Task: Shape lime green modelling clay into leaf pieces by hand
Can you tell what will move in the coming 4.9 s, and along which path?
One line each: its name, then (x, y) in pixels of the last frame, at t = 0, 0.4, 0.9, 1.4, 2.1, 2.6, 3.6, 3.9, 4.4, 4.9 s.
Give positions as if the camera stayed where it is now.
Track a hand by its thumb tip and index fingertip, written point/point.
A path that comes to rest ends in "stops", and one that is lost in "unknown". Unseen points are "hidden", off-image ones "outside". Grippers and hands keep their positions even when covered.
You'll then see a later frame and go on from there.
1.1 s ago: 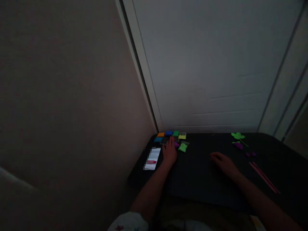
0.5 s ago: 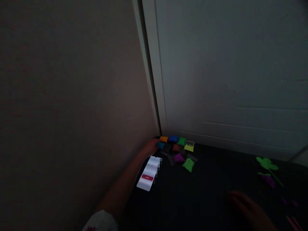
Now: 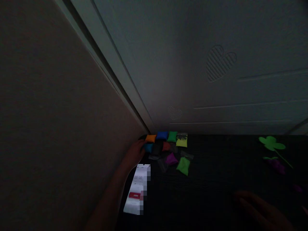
clear bag of lime green clay: (184, 165) (184, 165) (184, 165) (184, 165) (184, 165) (186, 163) (193, 170) (202, 178) (211, 181) (202, 181)
left hand: (145, 148)/(148, 142) (170, 152)/(174, 147) (174, 141)/(179, 131) (176, 144)/(182, 133) (188, 145)/(188, 136) (197, 159)/(185, 152) (201, 174)/(196, 168) (208, 186)/(205, 175) (217, 202)/(214, 186) (204, 196)/(202, 183)
right hand: (242, 203)/(235, 194) (242, 204)/(234, 196) (243, 204)/(233, 196) (242, 205)/(232, 197) (242, 204)/(232, 196) (243, 203)/(232, 197) (245, 206)/(234, 200) (244, 205)/(233, 199) (241, 205)/(231, 193) (217, 198)/(215, 190)

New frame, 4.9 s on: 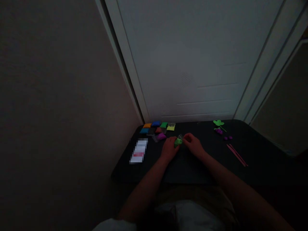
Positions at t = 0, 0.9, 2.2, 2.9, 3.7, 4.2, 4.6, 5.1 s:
clear bag of lime green clay: (179, 141) (180, 141) (180, 144) (181, 143) (179, 147) (178, 147) (183, 145) (176, 147)
left hand: (179, 144)/(177, 138) (180, 146)/(179, 139) (180, 145)/(181, 142) (181, 146)/(180, 142) (178, 148)/(178, 147) (177, 144)/(180, 145) (175, 144)/(178, 147) (176, 143)/(177, 146)
right hand: (184, 139)/(184, 138) (186, 142)/(186, 140) (187, 141)/(186, 141) (183, 146)/(182, 143) (181, 147)/(182, 147) (181, 145)/(180, 147) (182, 145)/(182, 147) (181, 146)/(180, 149)

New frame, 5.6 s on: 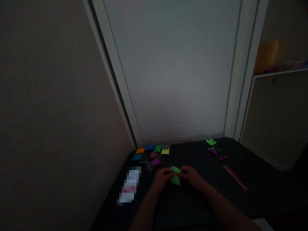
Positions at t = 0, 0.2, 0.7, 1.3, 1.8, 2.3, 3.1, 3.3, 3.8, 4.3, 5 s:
clear bag of lime green clay: (175, 176) (174, 176) (172, 175) (174, 180) (174, 176) (171, 171) (170, 172) (170, 170) (169, 156) (168, 158) (166, 157)
small piece of lime green clay: hidden hidden hidden hidden hidden (178, 170) (186, 164) (188, 166) (188, 168) (185, 168) (180, 167)
left hand: (175, 174)/(176, 170) (175, 175)/(176, 171) (173, 171)/(172, 175) (177, 175)/(175, 177) (176, 173)/(175, 171) (175, 175)/(173, 165) (175, 177)/(173, 164) (174, 175)/(172, 162) (170, 160)/(173, 152) (169, 160)/(171, 153) (177, 168)/(180, 166)
right hand: (178, 174)/(179, 175) (178, 175)/(177, 176) (178, 175)/(176, 174) (178, 175)/(175, 169) (181, 166)/(178, 167) (178, 176)/(175, 171) (186, 163)/(185, 159) (188, 159)/(185, 164) (186, 163)/(184, 159) (193, 156)/(188, 160) (181, 170)/(181, 159)

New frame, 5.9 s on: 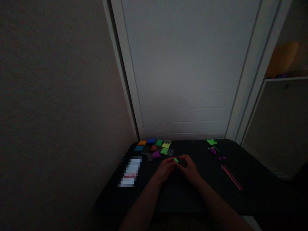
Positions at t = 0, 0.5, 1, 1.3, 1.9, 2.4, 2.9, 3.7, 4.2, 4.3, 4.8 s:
right hand: (179, 165)/(179, 158) (179, 164)/(178, 161) (180, 160)/(179, 160) (181, 160)/(180, 159) (182, 160)/(182, 158) (184, 159)/(183, 157) stops

